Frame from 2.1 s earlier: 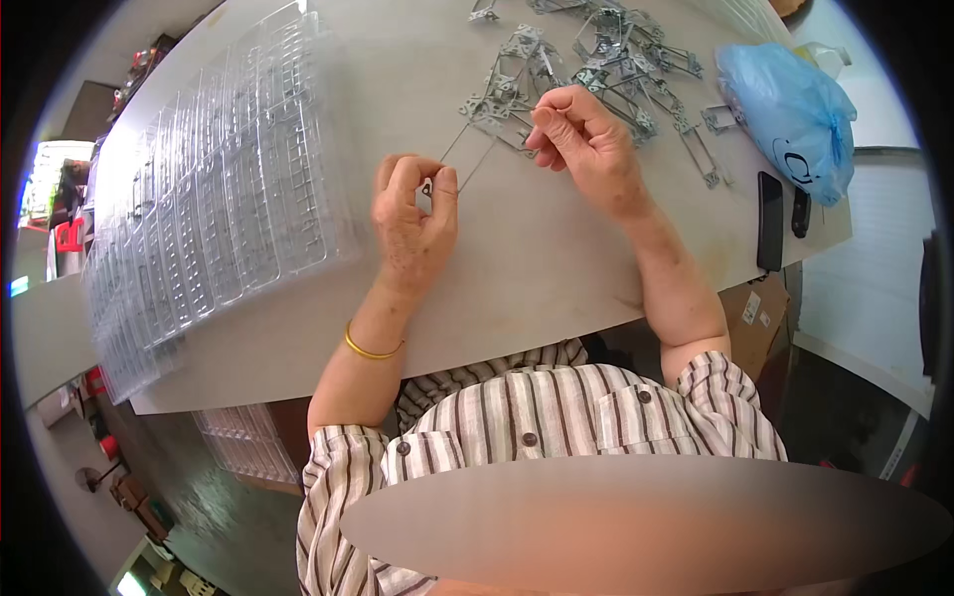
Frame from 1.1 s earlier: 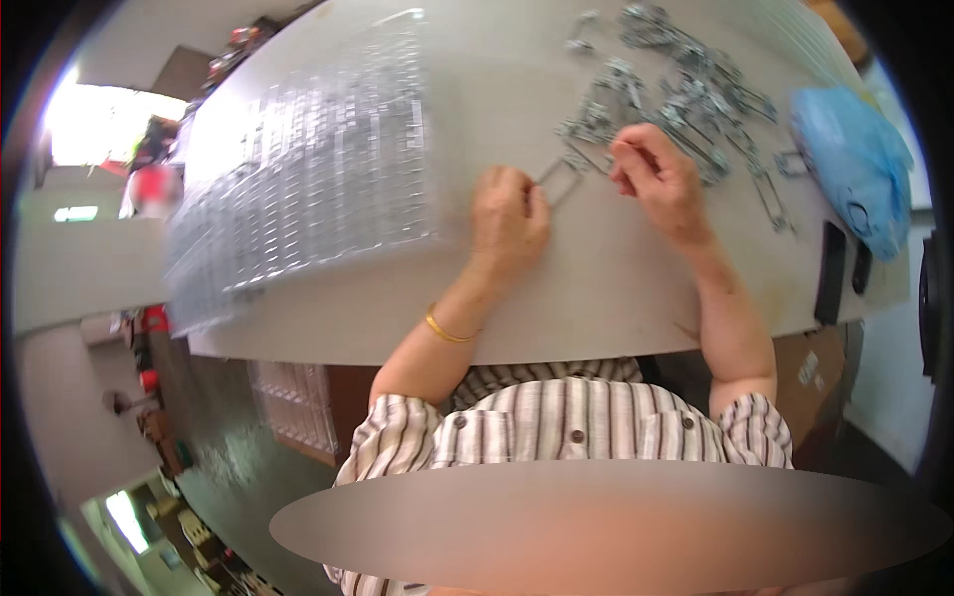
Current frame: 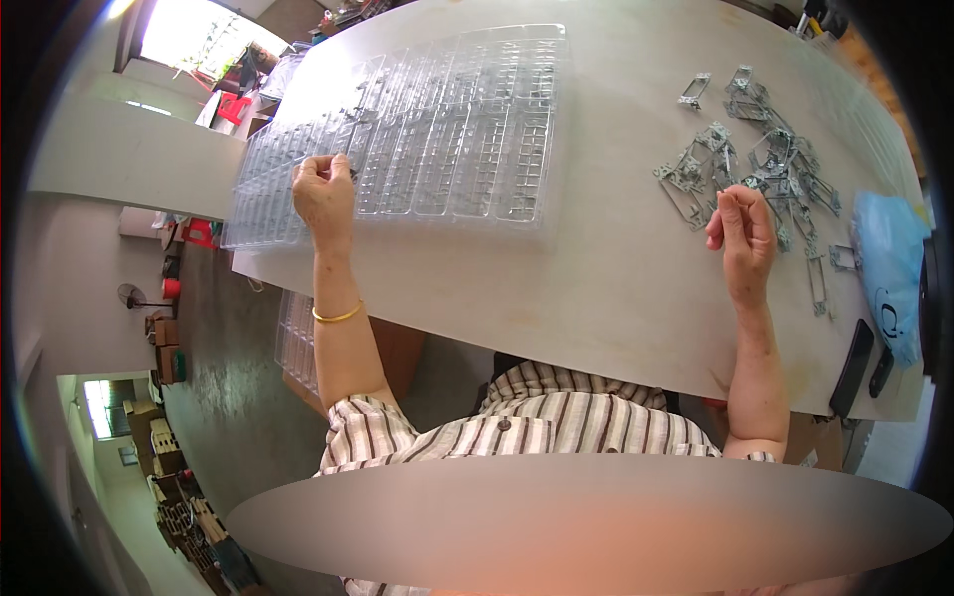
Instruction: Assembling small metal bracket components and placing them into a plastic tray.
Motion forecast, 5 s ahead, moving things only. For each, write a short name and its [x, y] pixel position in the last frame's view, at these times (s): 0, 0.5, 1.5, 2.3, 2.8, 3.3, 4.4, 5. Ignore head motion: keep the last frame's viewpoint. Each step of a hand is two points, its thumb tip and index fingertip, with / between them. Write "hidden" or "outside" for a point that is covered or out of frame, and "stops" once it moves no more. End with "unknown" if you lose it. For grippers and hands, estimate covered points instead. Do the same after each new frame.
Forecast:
rectangular metal bracket: [352, 143] [346, 146] [364, 127] hidden hidden hidden hidden hidden
rectangular metal bracket: hidden hidden hidden hidden [663, 176] [648, 199] [673, 195] [653, 235]
thin metal pin tool: [717, 189] [713, 193] hidden [745, 160] [737, 161] [735, 162] [728, 166] [701, 189]
left hand: [339, 157]/[336, 165] [337, 167]/[332, 175] [347, 156]/[342, 156] [687, 173]/[666, 143] [671, 163]/[649, 134] [669, 164]/[655, 137] [671, 180]/[693, 175] [652, 192]/[682, 225]
right hand: [726, 197]/[720, 197] [722, 201]/[716, 202] [734, 195]/[730, 195] [751, 173]/[744, 173] [741, 174]/[736, 173] [741, 173]/[736, 174] [734, 180]/[731, 181] [708, 206]/[708, 203]

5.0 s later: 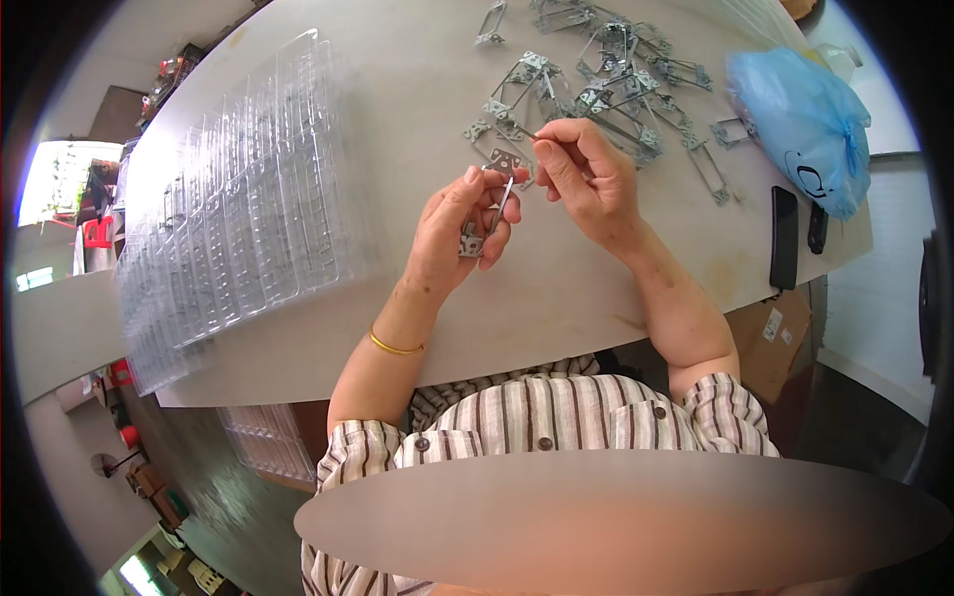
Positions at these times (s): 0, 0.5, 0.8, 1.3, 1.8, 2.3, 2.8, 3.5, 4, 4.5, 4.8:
rectangular metal bracket: [490, 207] [486, 208] [487, 207] [489, 208] [494, 209] [499, 196] [507, 193] [520, 199] [484, 200] stops
thin metal pin tool: [526, 133] [516, 155] [512, 159] [512, 161] [512, 162] [515, 170] [508, 167] [564, 118] [518, 159] stops
left hand: [468, 164]/[522, 179] [464, 170]/[520, 180] [463, 171]/[515, 180] [469, 171]/[518, 174] [478, 176]/[518, 176] [496, 190]/[510, 176] [508, 196]/[517, 178] [514, 204]/[531, 196] [464, 169]/[510, 166] [474, 175]/[507, 169] [480, 178]/[507, 171]
right hand: [541, 149]/[541, 144] [538, 168]/[534, 155] [537, 168]/[532, 156] [536, 167]/[531, 157] [536, 169]/[532, 162] [534, 176]/[531, 164] [525, 175]/[519, 174] [561, 142]/[561, 151] [539, 168]/[539, 172] stops

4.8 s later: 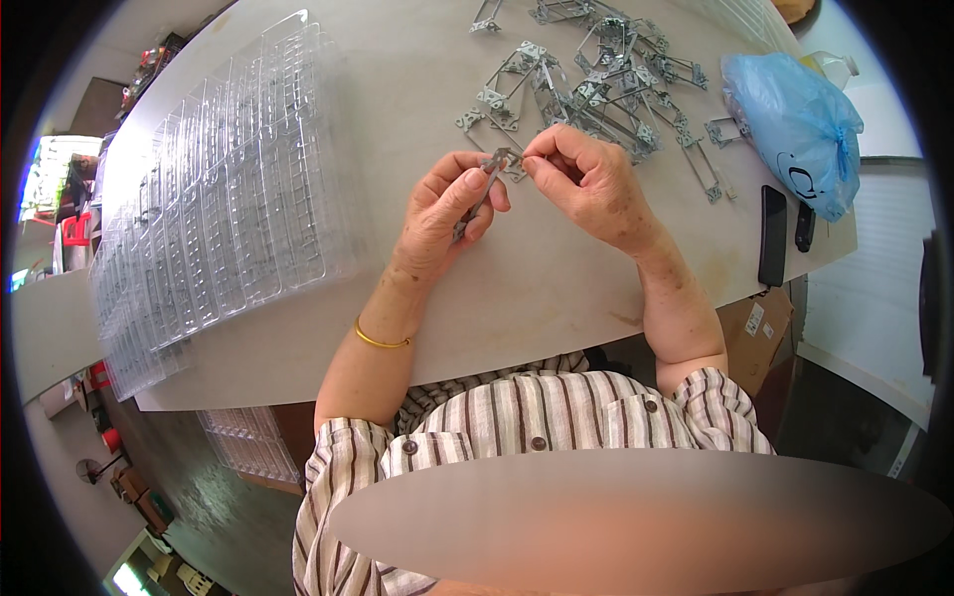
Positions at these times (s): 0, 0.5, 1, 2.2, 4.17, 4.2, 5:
rectangular metal bracket: [480, 195] [503, 181] [530, 209] [498, 188] [502, 178] [501, 178] [492, 181]
thin metal pin tool: [514, 156] [512, 158] [547, 196] [517, 157] [540, 134] [539, 134] [527, 134]
left hand: [472, 169]/[500, 162] [491, 178]/[513, 176] [518, 208]/[532, 206] [498, 191]/[508, 156] [480, 167]/[494, 181] [480, 167]/[494, 181] [493, 177]/[504, 180]
right hand: [535, 166]/[539, 167] [531, 149]/[522, 165] [534, 166]/[538, 191] [540, 160]/[557, 161] [554, 141]/[571, 144] [554, 141]/[571, 145] [543, 146]/[541, 126]

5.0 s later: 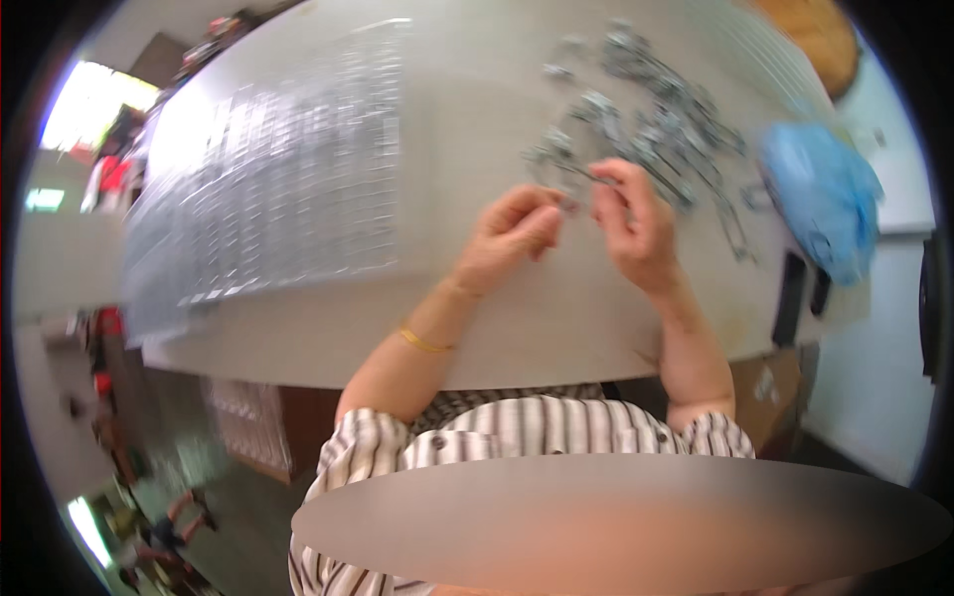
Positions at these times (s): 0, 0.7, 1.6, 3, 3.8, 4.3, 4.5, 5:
rectangular metal bracket: [552, 212] [587, 197] [548, 205] [568, 197] [559, 220] [549, 211] [553, 219] [556, 218]
thin metal pin tool: [589, 176] hidden [607, 176] [596, 182] [617, 186] [584, 188] [587, 194] [595, 192]
left hand: [554, 208]/[561, 213] [587, 211]/[588, 206] [537, 194]/[547, 204] [546, 199]/[560, 202] [546, 214]/[553, 225] [530, 200]/[540, 208] [538, 210]/[547, 218] [540, 208]/[547, 214]
right hand: [601, 188]/[602, 171] [619, 170]/[616, 175] [619, 179]/[617, 180] [599, 182]/[590, 176] [627, 162]/[625, 175] [592, 198]/[603, 194] [583, 202]/[592, 198] [591, 194]/[601, 191]

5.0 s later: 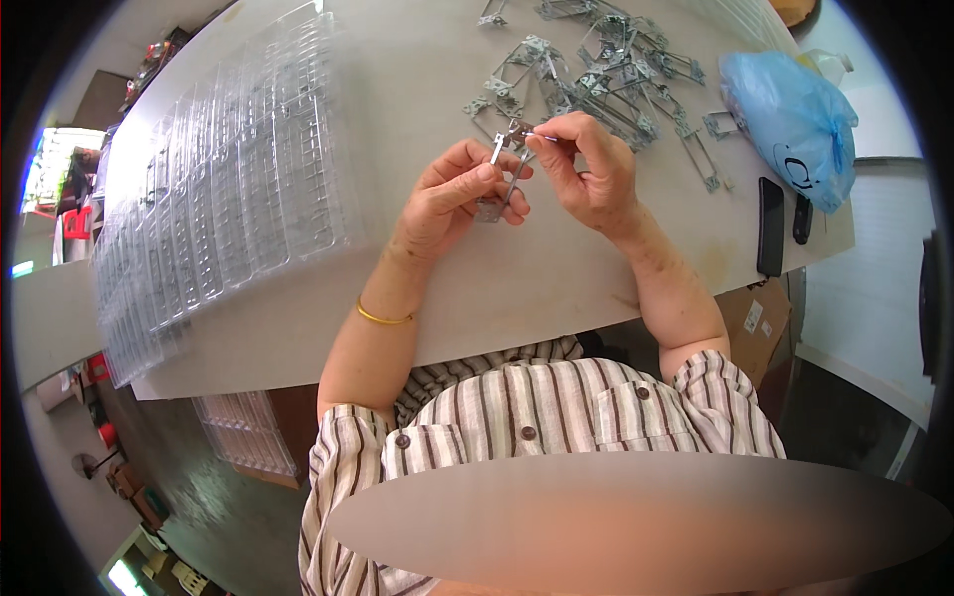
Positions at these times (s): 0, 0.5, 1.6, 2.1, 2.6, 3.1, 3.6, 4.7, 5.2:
rectangular metal bracket: [502, 171] [481, 158] [481, 160] [502, 140] [527, 164] [513, 204] [491, 163] stops
thin metal pin tool: [540, 137] [525, 138] hidden hidden hidden hidden [559, 116] [536, 124] [534, 125]
left hand: [483, 164]/[492, 169] [463, 149]/[475, 156] [457, 148]/[463, 155] [475, 153]/[496, 139] [480, 146]/[508, 155] [502, 163]/[518, 197] [472, 148]/[489, 166] [480, 153]/[487, 173] [479, 156]/[490, 172]
right hand: [536, 140]/[546, 135] [538, 143]/[553, 139] [505, 171]/[511, 172] [545, 143]/[552, 140] [567, 154]/[576, 147] [555, 172]/[564, 165] [567, 122]/[576, 113] [553, 133]/[563, 128] [551, 136]/[560, 131]

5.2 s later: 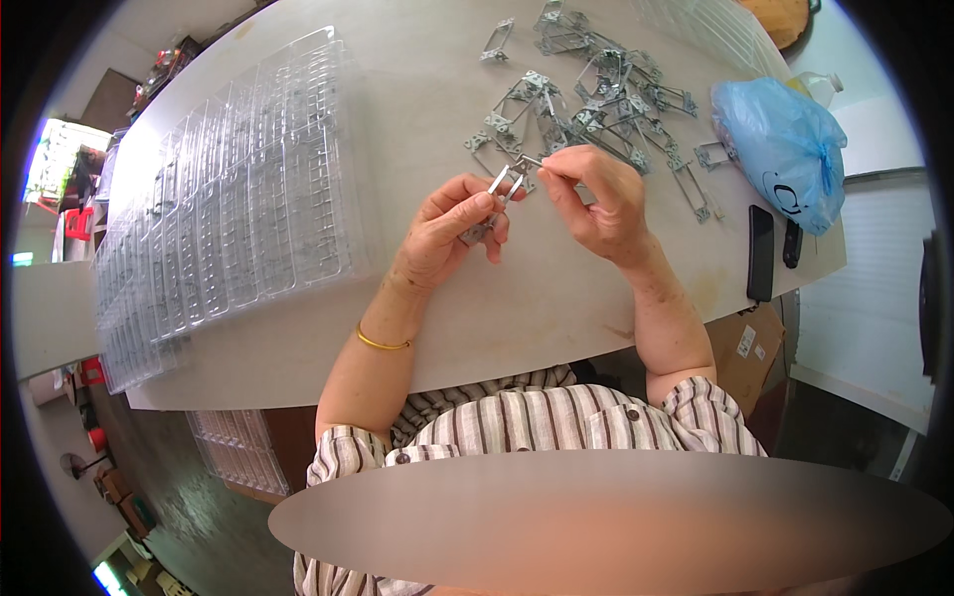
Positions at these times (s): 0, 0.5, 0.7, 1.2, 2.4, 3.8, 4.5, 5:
rectangular metal bracket: [496, 201] [504, 200] [509, 200] [488, 203] [514, 202] [524, 226] [498, 203] [503, 201]
thin metal pin tool: [532, 162] [528, 165] [520, 164] [553, 141] [527, 183] [562, 137] [529, 175] [532, 178]
left hand: [479, 191]/[489, 207] [495, 203]/[501, 216] [504, 211]/[506, 220] [480, 200]/[490, 215] [503, 221]/[508, 229] [518, 248]/[513, 255] [489, 213]/[494, 227] [493, 217]/[501, 228]
right hand: [548, 173]/[556, 168] [538, 171]/[533, 156] [537, 173]/[524, 172] [561, 148]/[555, 153] [549, 160]/[530, 179] [544, 175]/[551, 176] [542, 178]/[543, 174] [537, 183]/[541, 180]

